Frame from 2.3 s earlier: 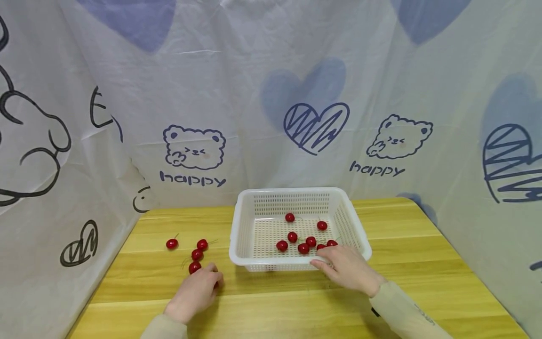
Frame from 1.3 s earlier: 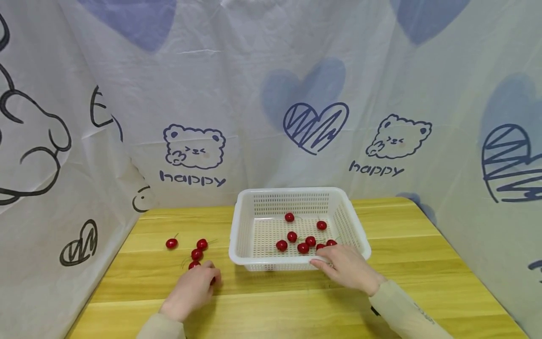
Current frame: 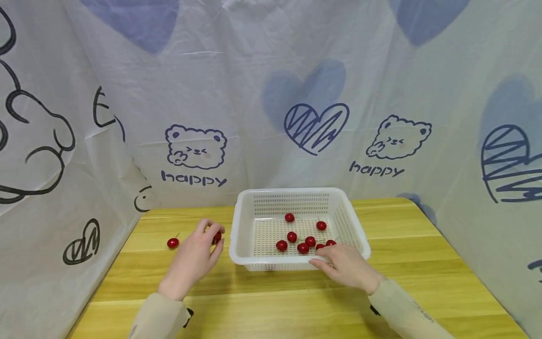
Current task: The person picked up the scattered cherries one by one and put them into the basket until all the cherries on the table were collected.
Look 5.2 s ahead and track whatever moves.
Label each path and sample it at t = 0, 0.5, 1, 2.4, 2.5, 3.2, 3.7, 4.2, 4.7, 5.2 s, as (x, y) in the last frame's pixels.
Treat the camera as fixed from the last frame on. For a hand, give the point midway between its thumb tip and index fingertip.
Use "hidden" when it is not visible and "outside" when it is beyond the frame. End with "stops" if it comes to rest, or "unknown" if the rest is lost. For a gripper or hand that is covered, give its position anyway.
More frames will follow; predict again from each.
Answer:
red cherry: (217, 237) (237, 235) (246, 240) (256, 257) stops
left hand: (224, 234) (244, 232) (251, 236) (256, 236) (256, 235) (252, 238) (239, 235) (220, 240) (201, 255) (204, 261)

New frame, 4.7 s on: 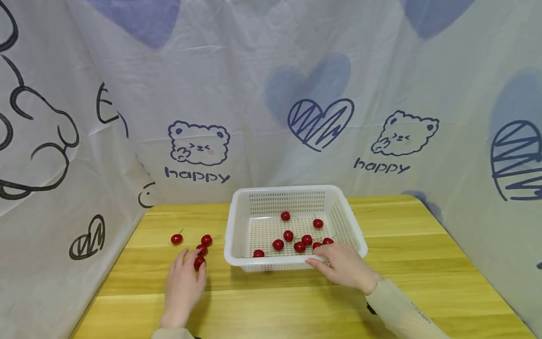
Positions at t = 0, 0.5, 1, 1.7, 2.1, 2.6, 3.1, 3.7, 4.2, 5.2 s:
red cherry: (199, 264) (199, 264) (204, 267) (207, 271) (205, 267) (204, 256) (206, 235) (230, 229) (243, 231) (255, 235)
left hand: (204, 252) (208, 258) (212, 260) (215, 268) (213, 263) (213, 250) (214, 230) (237, 224) (250, 226) (259, 230)

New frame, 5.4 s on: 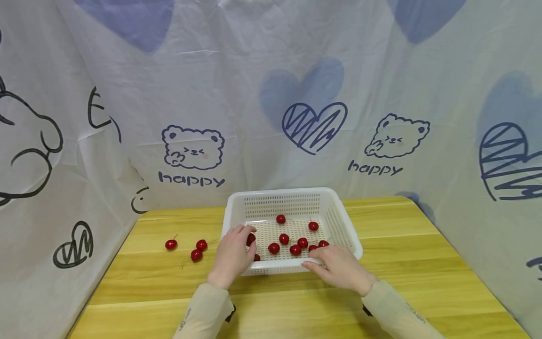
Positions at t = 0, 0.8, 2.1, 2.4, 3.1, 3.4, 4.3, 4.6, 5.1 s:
red cherry: (251, 239) (258, 231) stops
left hand: (255, 233) (253, 231) (226, 226) (216, 224) (197, 221) (194, 223) (195, 235) (193, 237) (188, 242)

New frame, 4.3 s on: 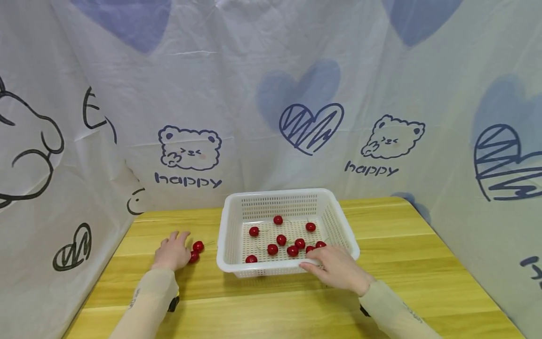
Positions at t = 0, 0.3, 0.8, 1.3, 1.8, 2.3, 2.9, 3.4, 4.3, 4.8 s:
red cherry: hidden hidden hidden (177, 253) (177, 257) (178, 253) (189, 237) (205, 227) (238, 228) (246, 237)
left hand: (192, 236) (189, 238) (184, 243) (183, 252) (182, 256) (185, 252) (196, 235) (211, 223) (243, 225) (251, 232)

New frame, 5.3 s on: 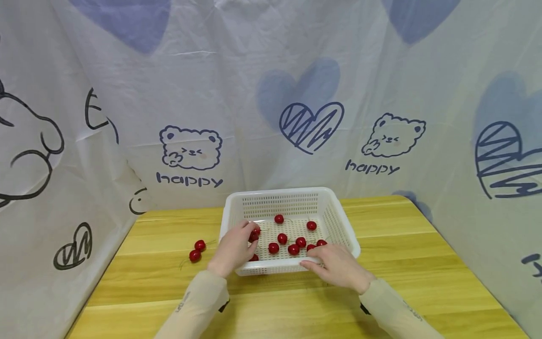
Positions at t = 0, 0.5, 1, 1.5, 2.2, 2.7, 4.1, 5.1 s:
red cherry: (253, 236) (258, 236) (257, 250) stops
left hand: (258, 232) (262, 231) (262, 231) (260, 231) (256, 230) (246, 226) (214, 226) (207, 243)

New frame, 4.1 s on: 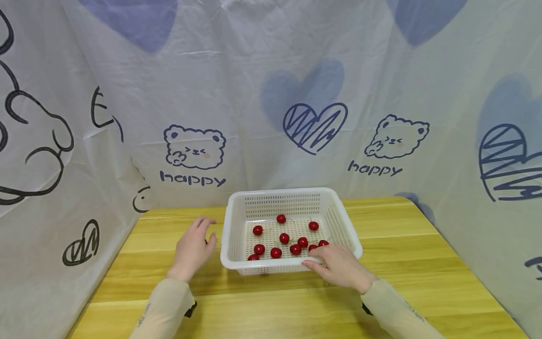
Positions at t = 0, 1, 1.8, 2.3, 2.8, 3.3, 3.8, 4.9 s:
red cherry: (198, 254) (198, 254) (200, 256) (199, 260) (199, 261) (196, 255) (193, 241) (220, 222)
left hand: (217, 225) (210, 242) (208, 252) (206, 257) (205, 258) (203, 251) (201, 237) (226, 219)

